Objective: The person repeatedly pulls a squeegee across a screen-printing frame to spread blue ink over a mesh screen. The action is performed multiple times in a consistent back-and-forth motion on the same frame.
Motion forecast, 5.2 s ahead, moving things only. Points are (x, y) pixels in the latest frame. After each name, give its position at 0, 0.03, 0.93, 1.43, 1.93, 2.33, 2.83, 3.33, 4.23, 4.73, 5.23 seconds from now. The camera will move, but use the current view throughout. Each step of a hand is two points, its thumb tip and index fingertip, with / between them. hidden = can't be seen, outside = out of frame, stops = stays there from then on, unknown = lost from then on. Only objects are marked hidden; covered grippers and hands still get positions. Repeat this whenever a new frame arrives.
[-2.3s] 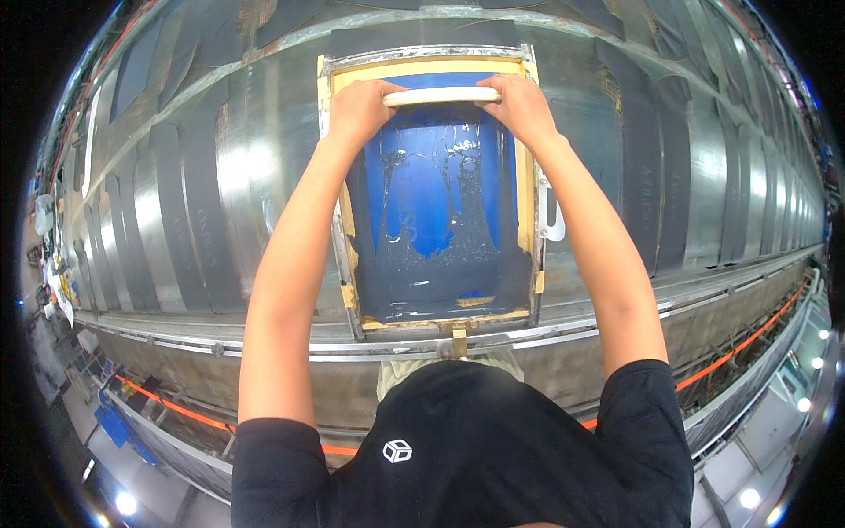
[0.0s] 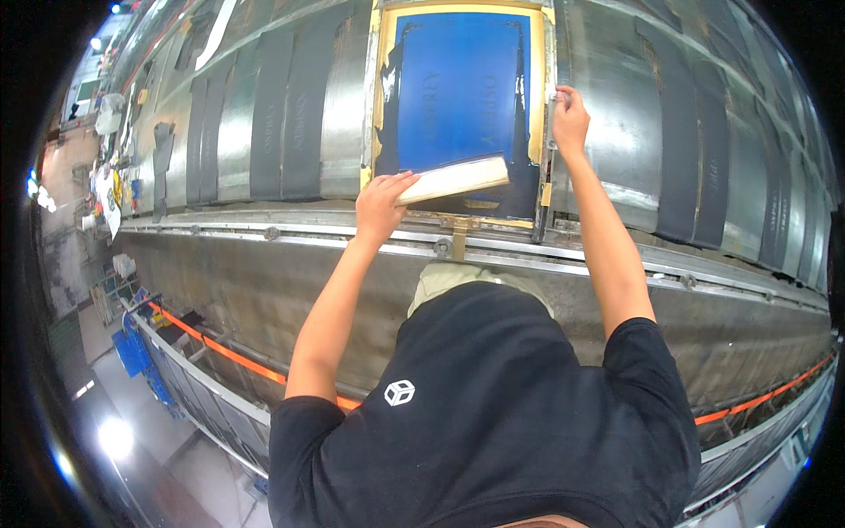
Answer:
wooden squeegee: (449, 181) (448, 180) (467, 68) (470, 90) (458, 177) (472, 49) (472, 72) (456, 187) (474, 53) (456, 192) (460, 188)
left hand: (400, 200)/(417, 176) (398, 202)/(415, 177) (417, 76)/(433, 61) (423, 91)/(438, 80) (408, 175)/(429, 159) (433, 52)/(444, 42) (431, 73)/(442, 65) (413, 181)/(428, 170) (434, 55)/(442, 47) (412, 192)/(426, 179) (408, 198)/(424, 178)
right hand: (560, 93)/(558, 90) (560, 93)/(557, 90) (549, 91)/(558, 73) (517, 99)/(506, 80) (507, 184)/(496, 160) (514, 58)/(506, 42) (510, 83)/(504, 67) (501, 197)/(492, 176) (506, 63)/(507, 51) (488, 203)/(493, 177) (564, 82)/(565, 78)

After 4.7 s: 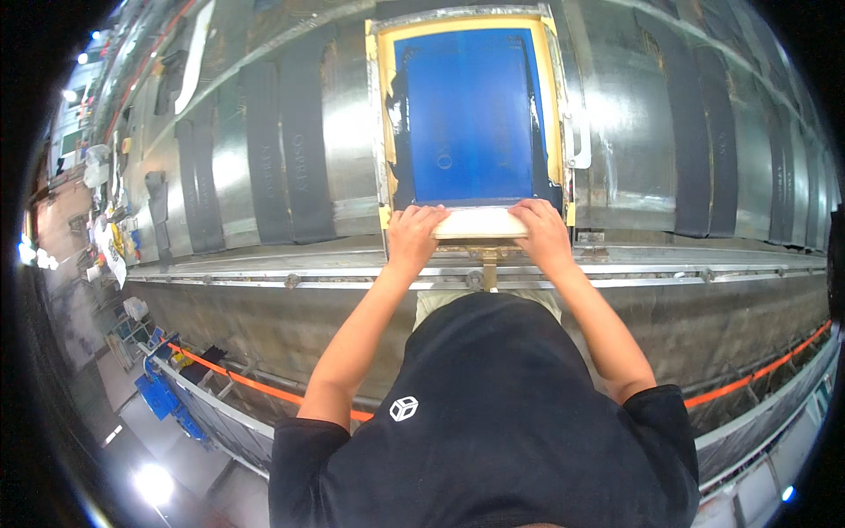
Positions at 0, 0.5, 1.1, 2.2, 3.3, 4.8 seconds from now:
wooden squeegee: (478, 222) (482, 218) (311, 231) (295, 125) (292, 171) (292, 120)
screen-printing frame with blue mesh: (470, 127) (470, 122) (297, 154) (295, 161) stops
left hand: (432, 225)/(445, 212) (429, 232)/(443, 210) (280, 244)/(286, 227) (265, 145)/(271, 129) (264, 183)/(271, 169) (265, 134)/(272, 122)
right hand: (512, 229)/(514, 202) (573, 91)/(573, 85) (366, 123)/(370, 118) (340, 131)/(344, 110) (327, 167)/(313, 152) (325, 113)/(315, 101)

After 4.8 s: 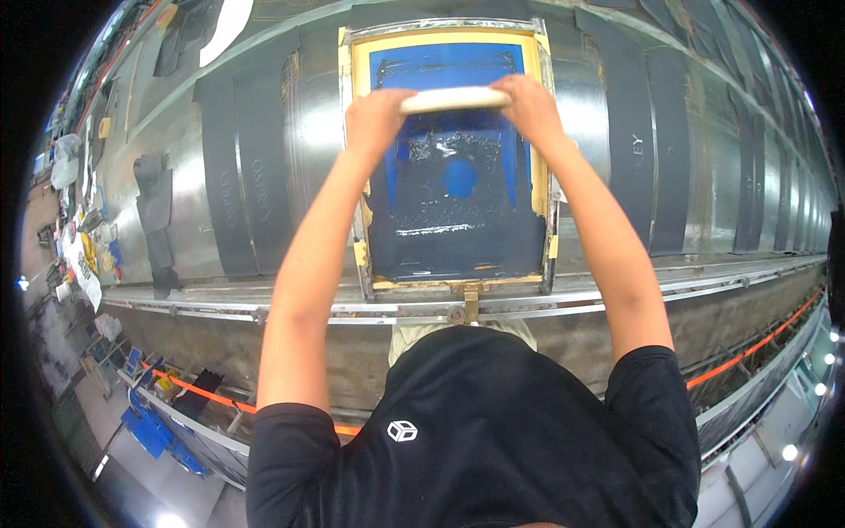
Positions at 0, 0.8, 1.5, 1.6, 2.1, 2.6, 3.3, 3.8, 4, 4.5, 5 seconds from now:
wooden squeegee: (453, 100) (459, 155) (469, 233) (472, 241) (294, 262) (270, 281) (256, 156) (259, 148) (261, 209) (253, 188) (256, 116)
screen-printing frame with blue mesh: (453, 156) (453, 156) (451, 149) (457, 145) (278, 180) (270, 186) stops
left hand: (399, 110)/(412, 94) (406, 159)/(420, 145) (417, 255)/(430, 233) (414, 263)/(429, 239) (263, 283)/(266, 260) (238, 293)/(243, 275) (225, 177)/(231, 159) (230, 159)/(240, 146) (235, 215)/(242, 202) (227, 200)/(234, 184) (229, 135)/(237, 119)
right hand: (505, 106)/(496, 88) (508, 161)/(501, 141) (564, 121)/(565, 115) (567, 115)/(566, 110) (357, 136)/(362, 131) (332, 145)/(337, 141) (315, 156)/(322, 140) (289, 149)/(280, 135) (293, 210)/(282, 194) (287, 187)/(275, 170) (278, 114)/(281, 101)

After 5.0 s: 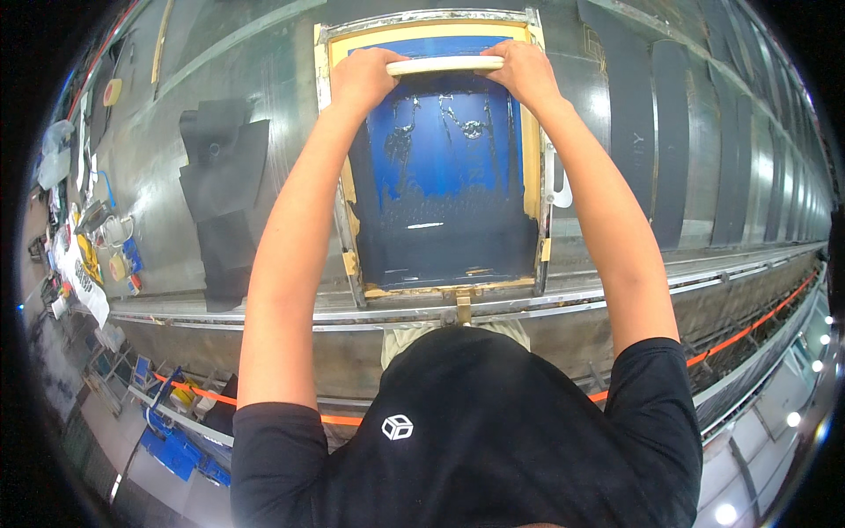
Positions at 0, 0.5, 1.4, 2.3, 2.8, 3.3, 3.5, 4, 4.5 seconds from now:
wooden squeegee: (444, 66) (455, 248) (442, 42) (451, 287) (450, 244) (442, 207) (435, 86) (448, 151) (451, 307)
screen-printing frame with blue mesh: (441, 156) (441, 156) (441, 156) (441, 156) (441, 156) (441, 156) (441, 156) (445, 148) (438, 179)
left hand: (391, 81)/(404, 63) (398, 250)/(419, 233) (391, 55)/(387, 39) (402, 295)/(420, 278) (414, 262)/(410, 242) (437, 205)/(401, 189) (427, 98)/(387, 87) (408, 173)/(423, 147) (415, 321)/(425, 303)
right hand: (482, 73)/(483, 59) (501, 244)/(494, 228) (480, 49)/(492, 35) (497, 291)/(487, 276) (495, 252)/(494, 233) (501, 187)/(502, 162) (562, 137)/(570, 124) (555, 118)/(558, 107) (569, 104)/(554, 97)

